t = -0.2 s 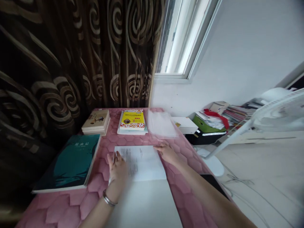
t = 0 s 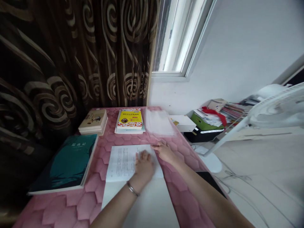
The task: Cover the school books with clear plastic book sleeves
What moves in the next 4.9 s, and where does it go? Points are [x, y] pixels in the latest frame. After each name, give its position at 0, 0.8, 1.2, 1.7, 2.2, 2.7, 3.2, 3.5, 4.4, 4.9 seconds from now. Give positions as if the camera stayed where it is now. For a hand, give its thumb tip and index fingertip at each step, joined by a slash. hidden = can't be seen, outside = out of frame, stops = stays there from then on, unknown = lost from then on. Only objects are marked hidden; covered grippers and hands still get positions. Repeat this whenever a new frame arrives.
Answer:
blue math textbook in a clear sleeve: [134, 180] [134, 180] [134, 180] [135, 180] [144, 173] [143, 167] [143, 166] [127, 166] stops
left hand: [148, 162]/[148, 155] [161, 168]/[156, 157] [162, 168]/[156, 158] [164, 210]/[165, 193] [122, 203]/[130, 198] [104, 172]/[115, 166] [103, 173]/[114, 166] [104, 173]/[114, 166] [112, 170]/[113, 162] [111, 171]/[113, 162]
right hand: [161, 151]/[151, 147] [161, 155]/[152, 152] [147, 142]/[146, 142] [142, 148]/[144, 148] [164, 150]/[169, 154] [175, 171]/[184, 178] [180, 160]/[166, 162] [133, 171]/[129, 159] [126, 174]/[130, 158] [133, 150]/[139, 142]

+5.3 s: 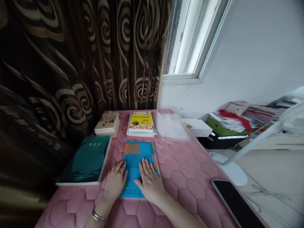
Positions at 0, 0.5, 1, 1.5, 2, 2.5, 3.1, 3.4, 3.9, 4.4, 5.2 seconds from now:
blue math textbook in a clear sleeve: [140, 168] [139, 168] [140, 166] [152, 142] [149, 143] [150, 146] [151, 142] [150, 158] [148, 161] stops
left hand: [125, 171]/[126, 163] [126, 164]/[123, 164] [139, 149]/[139, 151] [141, 146]/[136, 139] [137, 145]/[134, 141] [138, 151]/[136, 150] [137, 156]/[137, 154] unknown
right hand: [134, 179]/[141, 163] [142, 174]/[150, 161] [145, 151]/[137, 150] [161, 135]/[156, 133] [163, 139]/[158, 137] [163, 147]/[162, 148] [166, 144]/[163, 145] [162, 151]/[159, 154] [161, 156]/[160, 157] [161, 158]/[157, 152] [165, 179]/[159, 175]

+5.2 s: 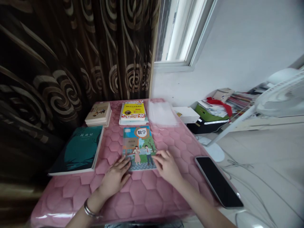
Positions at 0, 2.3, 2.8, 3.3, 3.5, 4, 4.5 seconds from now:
blue math textbook in a clear sleeve: [139, 146] [138, 147] [132, 153] [137, 138] stops
left hand: [128, 172]/[133, 163] [120, 158]/[123, 156] [113, 149]/[115, 150] [125, 126]/[123, 124] [126, 127]/[125, 124] [129, 141]/[128, 133] [129, 141]/[129, 134]
right hand: [154, 160]/[150, 158] [144, 141]/[145, 137] [146, 137]/[150, 137] [154, 142]/[156, 149] stops

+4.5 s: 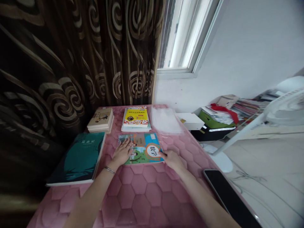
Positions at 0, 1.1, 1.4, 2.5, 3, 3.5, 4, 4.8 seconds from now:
blue math textbook in a clear sleeve: [140, 148] [140, 148] [140, 148] [140, 148] [139, 150] [142, 169] [139, 153] [140, 153]
left hand: [131, 149]/[132, 142] [119, 165]/[122, 163] [114, 165]/[121, 163] [143, 162]/[149, 158] [146, 166]/[151, 161] [137, 189]/[142, 184] [125, 156]/[129, 154] [123, 157]/[130, 155]
right hand: [159, 152]/[161, 159] [154, 161]/[155, 164] [162, 160]/[161, 164] [171, 164]/[160, 163] [159, 153]/[155, 154] unknown

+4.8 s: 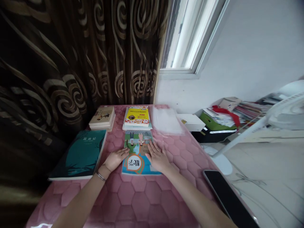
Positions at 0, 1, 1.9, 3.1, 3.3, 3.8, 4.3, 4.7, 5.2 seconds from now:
left hand: [124, 156]/[130, 154] [133, 176]/[135, 174] [124, 176]/[126, 178] [122, 155]/[122, 153] [121, 145]/[123, 144] [131, 133]/[134, 133] [134, 145]/[137, 145] [134, 164]/[137, 165] [123, 163]/[125, 164]
right hand: [146, 153]/[147, 145] [135, 179]/[136, 177] [161, 175]/[157, 173] [153, 163]/[150, 161] [152, 170]/[148, 170] [148, 166]/[144, 163] [152, 165]/[147, 163] [139, 166]/[139, 166] [153, 164]/[153, 166]

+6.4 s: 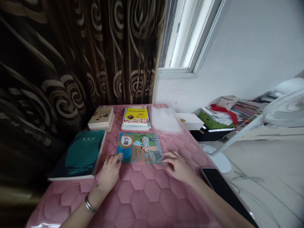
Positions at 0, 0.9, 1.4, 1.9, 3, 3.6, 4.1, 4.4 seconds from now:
blue math textbook in a clear sleeve: [139, 148] [139, 148] [143, 156] [141, 157] [146, 148] [143, 157] [143, 155] [140, 143]
left hand: [116, 164]/[121, 163] [141, 179]/[141, 166] [129, 164]/[124, 158] [125, 151]/[121, 147] [126, 153]/[126, 157] [126, 155]/[124, 152] [123, 152]/[125, 155] [123, 141]/[124, 145]
right hand: [168, 164]/[162, 163] [138, 137]/[141, 134] [150, 145]/[155, 146] [154, 150]/[157, 156] [163, 151]/[162, 152] [157, 151]/[156, 153] [158, 150]/[156, 153] [157, 139]/[155, 143]

